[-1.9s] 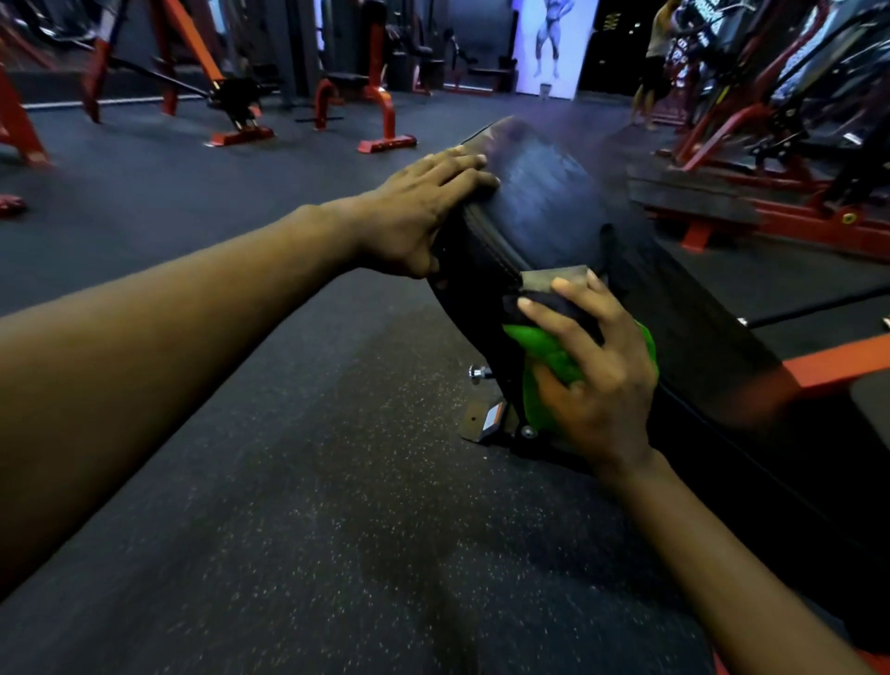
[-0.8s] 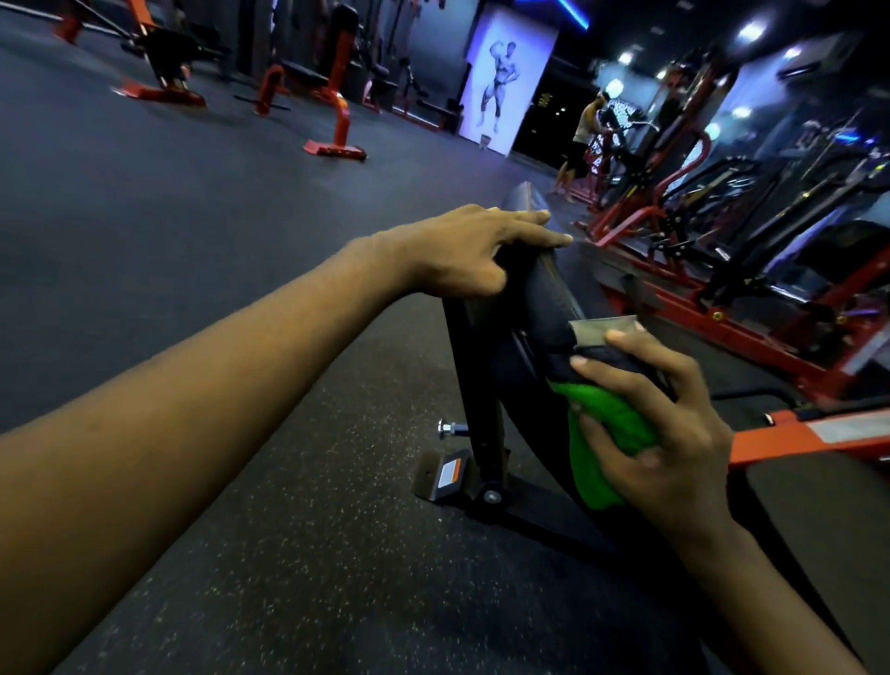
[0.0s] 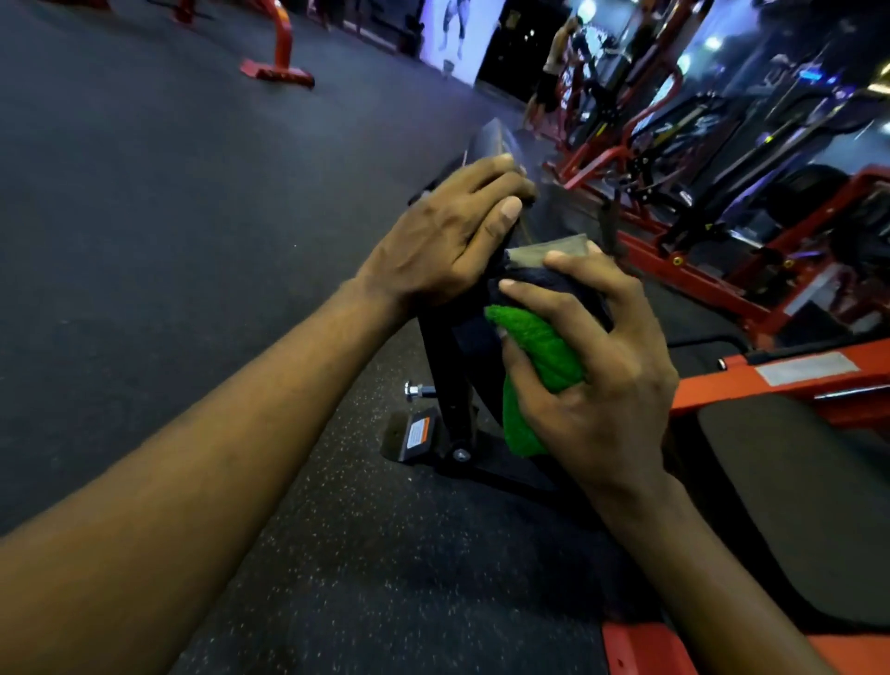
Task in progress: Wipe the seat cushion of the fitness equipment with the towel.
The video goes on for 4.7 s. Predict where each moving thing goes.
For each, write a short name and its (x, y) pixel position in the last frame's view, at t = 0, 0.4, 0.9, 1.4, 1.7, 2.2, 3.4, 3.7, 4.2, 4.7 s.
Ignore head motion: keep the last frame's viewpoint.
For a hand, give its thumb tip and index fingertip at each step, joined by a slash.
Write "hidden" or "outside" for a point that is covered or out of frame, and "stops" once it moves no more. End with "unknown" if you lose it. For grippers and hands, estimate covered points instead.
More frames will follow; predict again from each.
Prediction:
green towel bunched with a dark cloth: (545, 341) (519, 279) (500, 244) (480, 212) (483, 197) (477, 181) (466, 159) (468, 155) (472, 146) (477, 139)
left hand: (506, 199)/(523, 198) (505, 157)/(523, 165) (513, 151)/(526, 164) (511, 138)/(521, 149) (509, 143)/(519, 156) (501, 130)/(515, 143) (500, 114)/(513, 136) stops
right hand: (516, 325)/(519, 281) (480, 279)/(476, 238) (466, 237)/(462, 207) (446, 197)/(442, 184) (459, 195)/(459, 175) (460, 179)/(454, 171) (453, 159)/(449, 155) (453, 154)/(452, 146) (458, 144)/(459, 138) (460, 133)/(464, 133)

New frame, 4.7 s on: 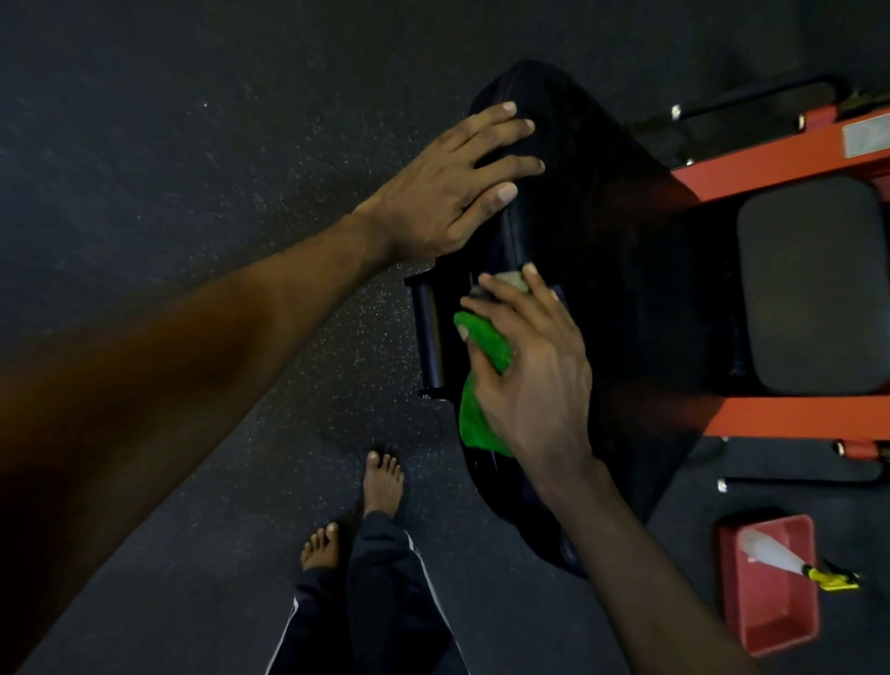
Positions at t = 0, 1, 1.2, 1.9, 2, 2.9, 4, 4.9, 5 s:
green towel bunched with a dark cloth: (498, 362) (538, 404) (522, 325) (487, 355) (485, 347) (499, 346) (492, 301) (493, 179) (497, 140)
left hand: (510, 184)/(527, 160) (509, 183)/(529, 158) (508, 187)/(529, 161) (507, 187)/(529, 160) (507, 188)/(529, 161) (515, 160)/(531, 133) (348, 344)/(361, 333) unknown
right hand: (470, 333)/(470, 302) (536, 360)/(544, 328) (520, 275)/(529, 245) (462, 340)/(452, 298) (462, 335)/(453, 294) (479, 325)/(481, 270) (487, 288)/(485, 238) (480, 154)/(482, 115) (486, 111)/(483, 75)

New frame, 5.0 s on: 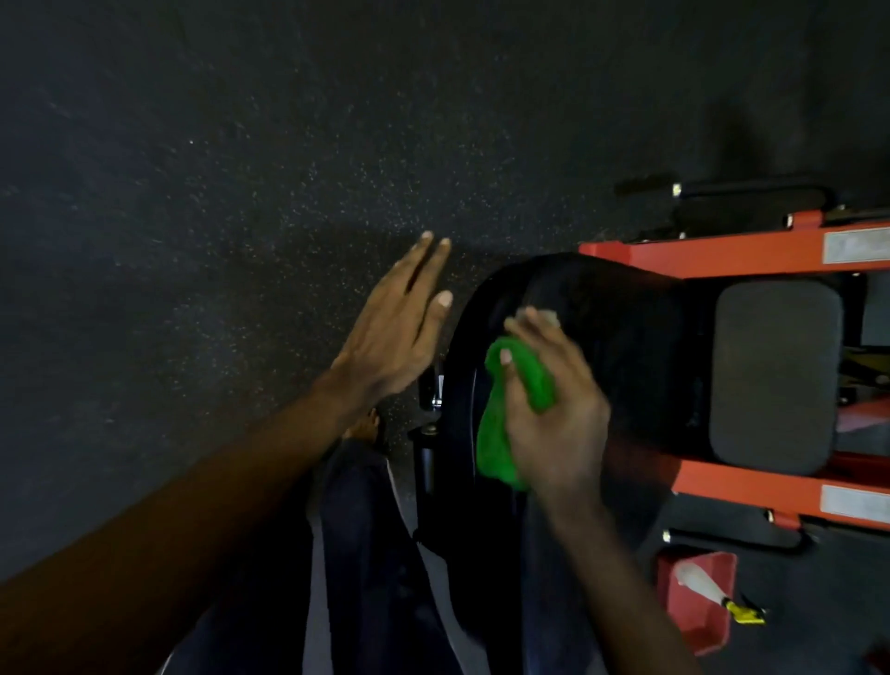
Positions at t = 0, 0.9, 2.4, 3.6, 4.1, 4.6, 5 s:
green towel bunched with a dark cloth: (515, 397) (538, 304) (578, 277) (601, 280) (611, 282) stops
left hand: (442, 292)/(447, 245) (534, 385)/(467, 324) (542, 380)/(489, 301) (560, 311)/(545, 247) (563, 308)/(549, 249) (574, 291)/(550, 248) (588, 281)/(557, 250)
right hand: (507, 359)/(507, 325) (502, 261)/(498, 252) (537, 246)/(534, 233) (586, 231)/(589, 239) (591, 238)/(596, 248) (582, 235)/(589, 243) (584, 230)/(587, 240)

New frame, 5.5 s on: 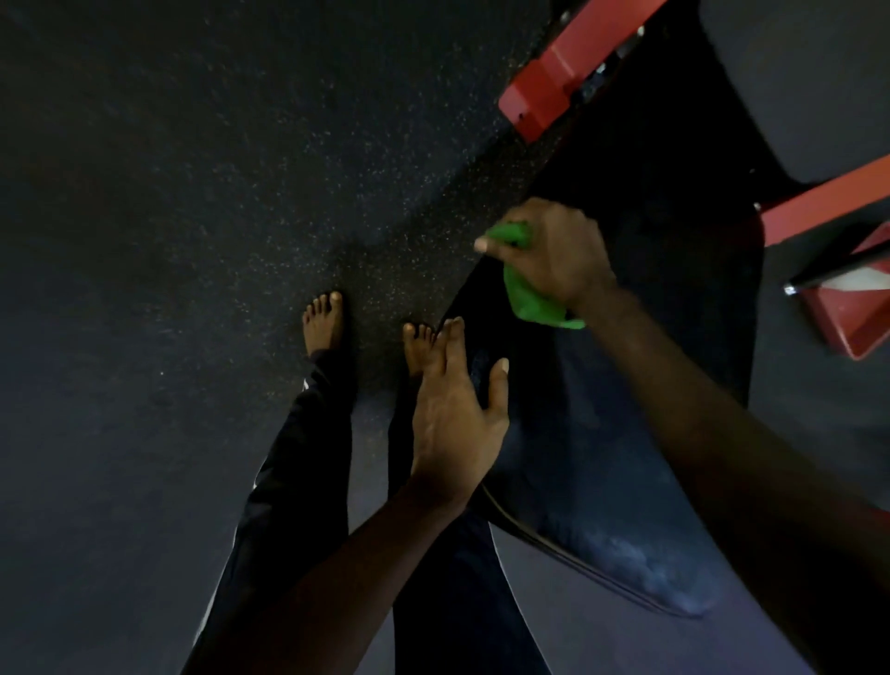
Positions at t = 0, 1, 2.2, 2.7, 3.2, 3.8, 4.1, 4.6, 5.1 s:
green towel bunched with a dark cloth: (531, 276) (541, 299) (567, 320) (559, 328) (560, 350) (586, 318) (587, 260) (564, 244) (537, 206)
left hand: (502, 360)/(458, 319) (496, 361)/(467, 314) (493, 356)/(480, 307) (511, 325)/(492, 274) (510, 326)/(493, 277) (531, 312)/(505, 256) (537, 307)/(510, 251) (536, 309)/(507, 255) (536, 298)/(499, 253)
right hand: (476, 253)/(494, 247) (512, 262)/(519, 248) (557, 314)/(588, 275) (563, 329)/(575, 285) (563, 351)/(572, 301) (587, 327)/(595, 287) (596, 246)/(606, 222) (558, 227)/(566, 201) (514, 195)/(517, 176)

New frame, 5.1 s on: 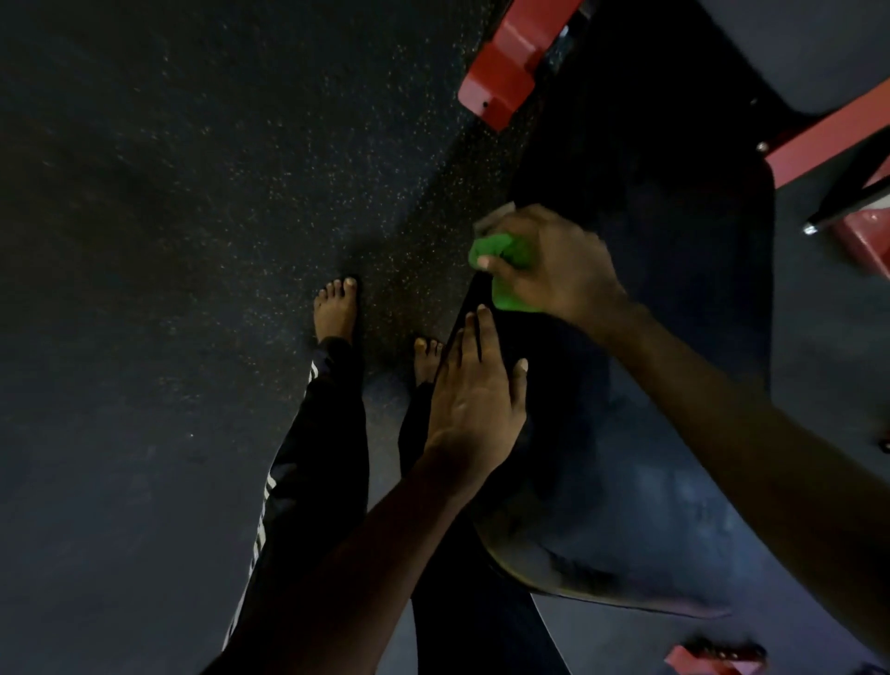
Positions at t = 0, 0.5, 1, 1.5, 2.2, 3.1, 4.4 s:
green towel bunched with a dark cloth: (506, 262) (512, 221) (568, 264) (590, 336) (680, 356) (684, 350) (641, 224)
left hand: (521, 360)/(477, 312) (521, 354)/(479, 303) (521, 345)/(479, 293) (532, 338)/(521, 282) (537, 340)/(522, 279) (547, 336)/(533, 273) (546, 290)/(526, 230)
right hand: (479, 258)/(480, 230) (488, 201)/(499, 184) (566, 255)/(567, 225) (599, 329)/(603, 295) (684, 349)/(698, 327) (675, 337)/(696, 313) (644, 213)/(655, 205)

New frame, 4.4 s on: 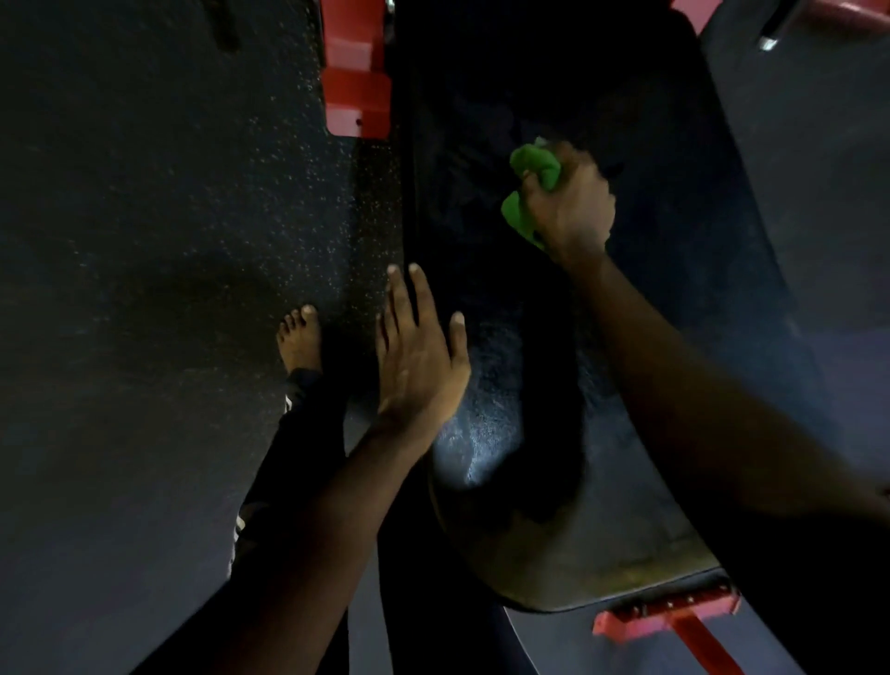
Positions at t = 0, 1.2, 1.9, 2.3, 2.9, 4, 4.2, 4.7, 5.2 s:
green towel bunched with a dark cloth: (533, 188) (448, 193) (400, 174) (398, 168) (389, 115) (406, 107) (406, 96) (484, 91) (488, 88)
left hand: (457, 316)/(411, 268) (452, 283)/(387, 242) (452, 279)/(393, 240) (452, 278)/(393, 250) (451, 275)/(394, 249) (453, 203)/(388, 177) (445, 190)/(379, 163) (449, 193)/(382, 162) (442, 124)/(389, 96)
right hand: (527, 179)/(539, 159) (435, 179)/(431, 150) (374, 154)/(377, 131) (373, 180)/(381, 157) (366, 122)/(381, 90) (389, 89)/(390, 64) (392, 77)/(391, 52) (475, 65)/(487, 62) (477, 58)/(487, 46)

